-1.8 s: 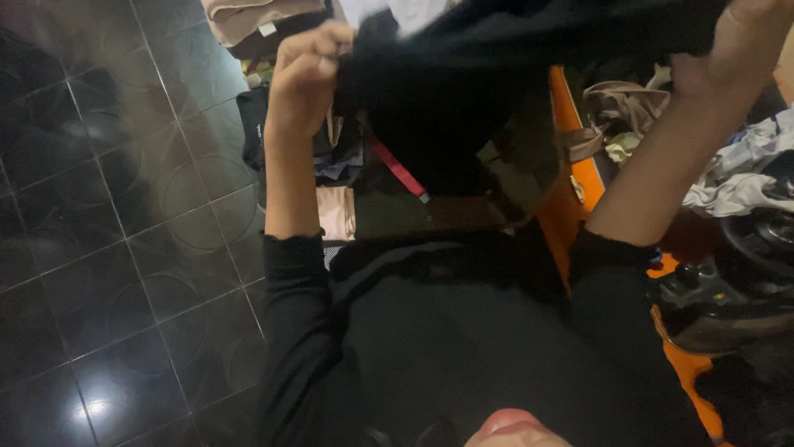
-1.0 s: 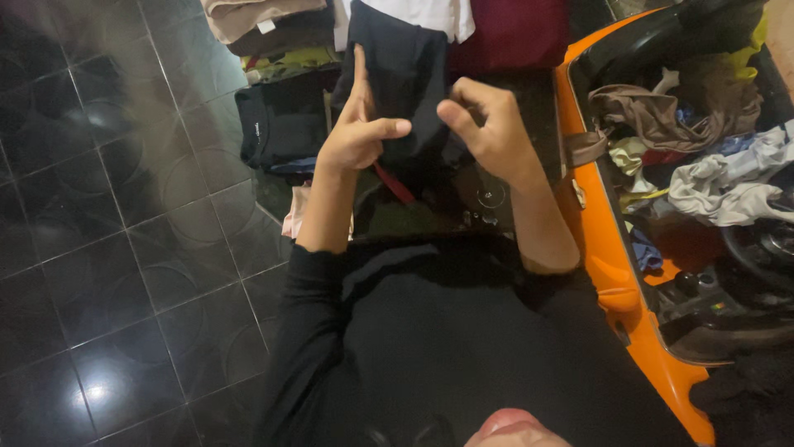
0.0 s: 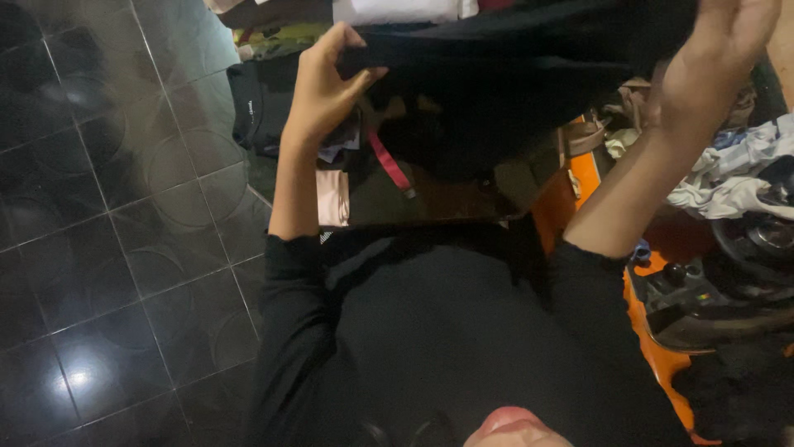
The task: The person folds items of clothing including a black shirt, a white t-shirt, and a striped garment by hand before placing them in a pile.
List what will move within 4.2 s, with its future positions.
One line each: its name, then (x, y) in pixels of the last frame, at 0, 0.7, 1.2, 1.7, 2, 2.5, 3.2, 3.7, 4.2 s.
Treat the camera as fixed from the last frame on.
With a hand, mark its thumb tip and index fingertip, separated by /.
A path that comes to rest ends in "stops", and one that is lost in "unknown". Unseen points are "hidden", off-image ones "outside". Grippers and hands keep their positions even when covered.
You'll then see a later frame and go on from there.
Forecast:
black shirt: (502, 75) (446, 63) (448, 70) (456, 121) (431, 154) (425, 134) (462, 102) (468, 87) (462, 158)
left hand: (379, 73)/(356, 49) outside outside (367, 44)/(377, 22) (366, 103)/(376, 113) (297, 64)/(335, 86) (313, 66)/(294, 16) (335, 123)/(347, 110) (385, 201)/(374, 187)
right hand: outside (619, 10)/outside (626, 39)/(646, 11) (539, 97)/(531, 87) (498, 119)/(493, 119) (523, 104)/(543, 60) (621, 63)/(627, 41) (606, 111)/(639, 83) (533, 165)/(533, 150)

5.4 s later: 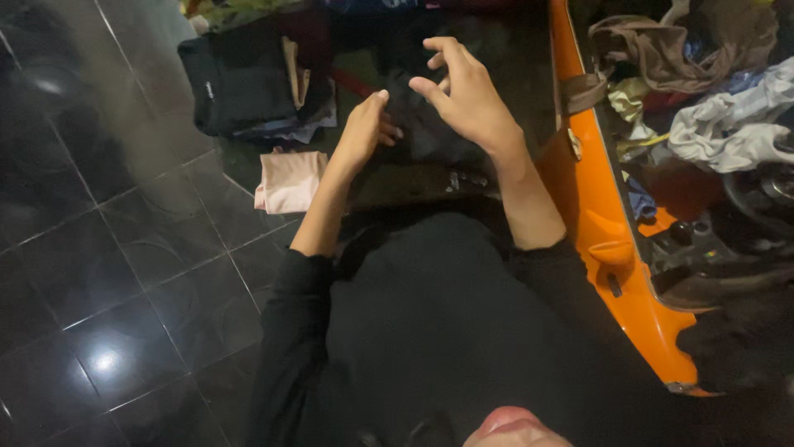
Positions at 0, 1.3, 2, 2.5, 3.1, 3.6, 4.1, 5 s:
black shirt: (424, 106) (438, 76) (456, 75) (378, 95) (212, 95) (212, 169) (140, 233) (157, 237)
left hand: (384, 95)/(393, 98) (439, 104)/(418, 55) (451, 104)/(406, 44) (347, 96)/(332, 76) (143, 76)/(156, 96) (156, 203)/(204, 166) (115, 276)/(130, 271) (136, 275)/(153, 264)
right hand: (418, 89)/(431, 50) (437, 88)/(453, 40) (465, 70)/(489, 47) (424, 71)/(428, 44) (244, 44)/outside (251, 126)/(232, 86) (273, 100)/(271, 45) (250, 80)/(260, 77)

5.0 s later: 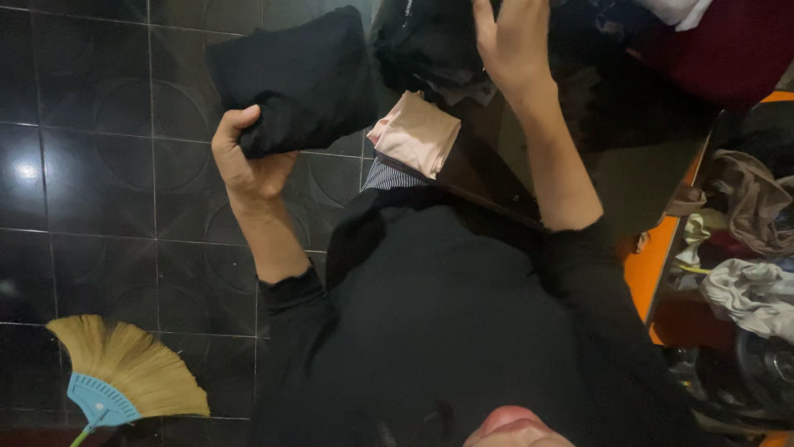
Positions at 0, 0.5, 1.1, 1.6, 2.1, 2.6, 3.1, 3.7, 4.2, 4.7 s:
black shirt: (293, 84) (282, 90) (466, 95) (536, 139) (560, 126) (576, 69) outside outside stops
white t-shirt with yellow bunny print: (749, 296) (749, 296) (749, 296) (749, 296) (749, 296) (749, 296) (749, 296) (749, 296) (749, 296) (739, 355)
left hand: (245, 107)/(268, 108) (230, 107)/(255, 92) (465, 75)/(490, 84) (555, 164)/(575, 94) (576, 144)/(593, 114) (616, 78)/outside outside outside (701, 260)/(729, 255) (678, 256)/(696, 258)

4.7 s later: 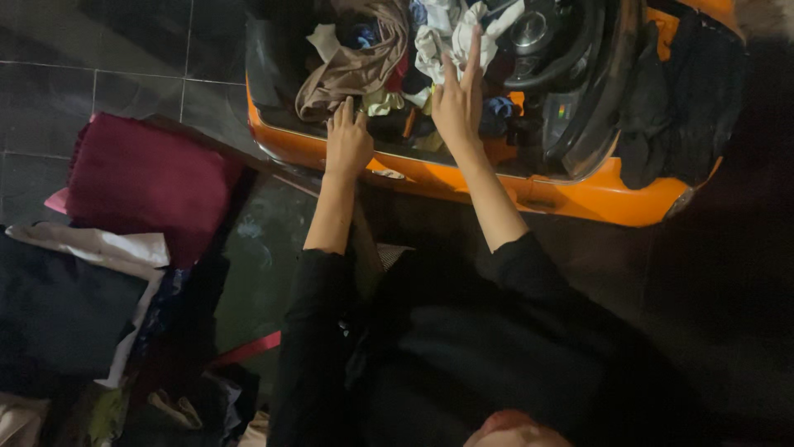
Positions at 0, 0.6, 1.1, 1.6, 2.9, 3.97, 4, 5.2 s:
white t-shirt with yellow bunny print: (462, 43) (372, 107) (137, 443) outside outside outside outside outside
left hand: (363, 132)/(362, 112) (389, 149)/(379, 120) (217, 381)/(197, 358) outside outside outside outside outside
right hand: (441, 81)/(445, 51) (361, 151)/(347, 135) (259, 265)/(244, 251) (196, 377)/(166, 381) (206, 386)/(169, 405) (198, 421)/(193, 404) (190, 416)/(186, 403) (182, 360)/(154, 375)

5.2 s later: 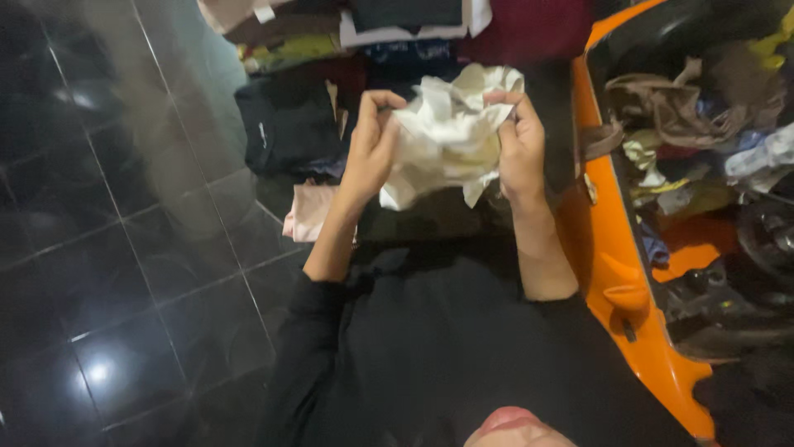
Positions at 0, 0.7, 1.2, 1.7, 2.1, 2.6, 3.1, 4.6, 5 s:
white t-shirt with yellow bunny print: (447, 137) (448, 138) (481, 108) (438, 126) (468, 119) (513, 122) (492, 148) (476, 162) (439, 152)
left hand: (410, 135)/(402, 109) (424, 105)/(423, 81) (438, 180)/(447, 123) (493, 239)/(512, 234) (472, 165)/(485, 140) (435, 151)/(445, 124) (417, 178)/(429, 151) (209, 149)/(184, 145) (322, 121)/(300, 86)
right hand: (498, 121)/(484, 102) (463, 139)/(446, 112) (466, 148)/(454, 120) (463, 149)/(454, 122) (466, 150)/(459, 123) (500, 144)/(497, 118) (625, 88)/(626, 60) (776, 121)/outside (520, 103)/(537, 56)

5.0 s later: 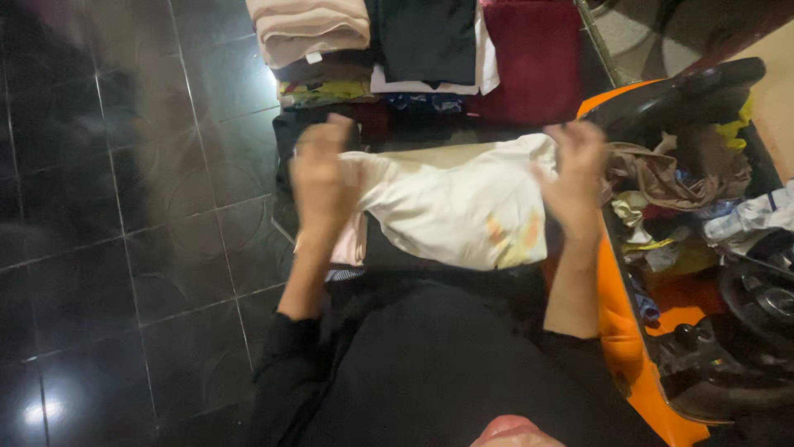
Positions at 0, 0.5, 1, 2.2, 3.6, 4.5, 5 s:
white t-shirt with yellow bunny print: (457, 205) (455, 208) (430, 211) (441, 178) (456, 122) (452, 171) (446, 193)
left hand: (357, 164)/(346, 132) (423, 200)/(433, 175) (435, 198)/(420, 189) (378, 144)/(388, 124) (343, 180)/(357, 172) (393, 197)/(393, 180) (368, 205)/(361, 196)
right hand: (530, 172)/(548, 136) (481, 181)/(479, 167) (459, 236)/(454, 213) (544, 161)/(531, 140) (585, 199)/(574, 176) (497, 178)/(498, 163) (504, 189)/(518, 187)

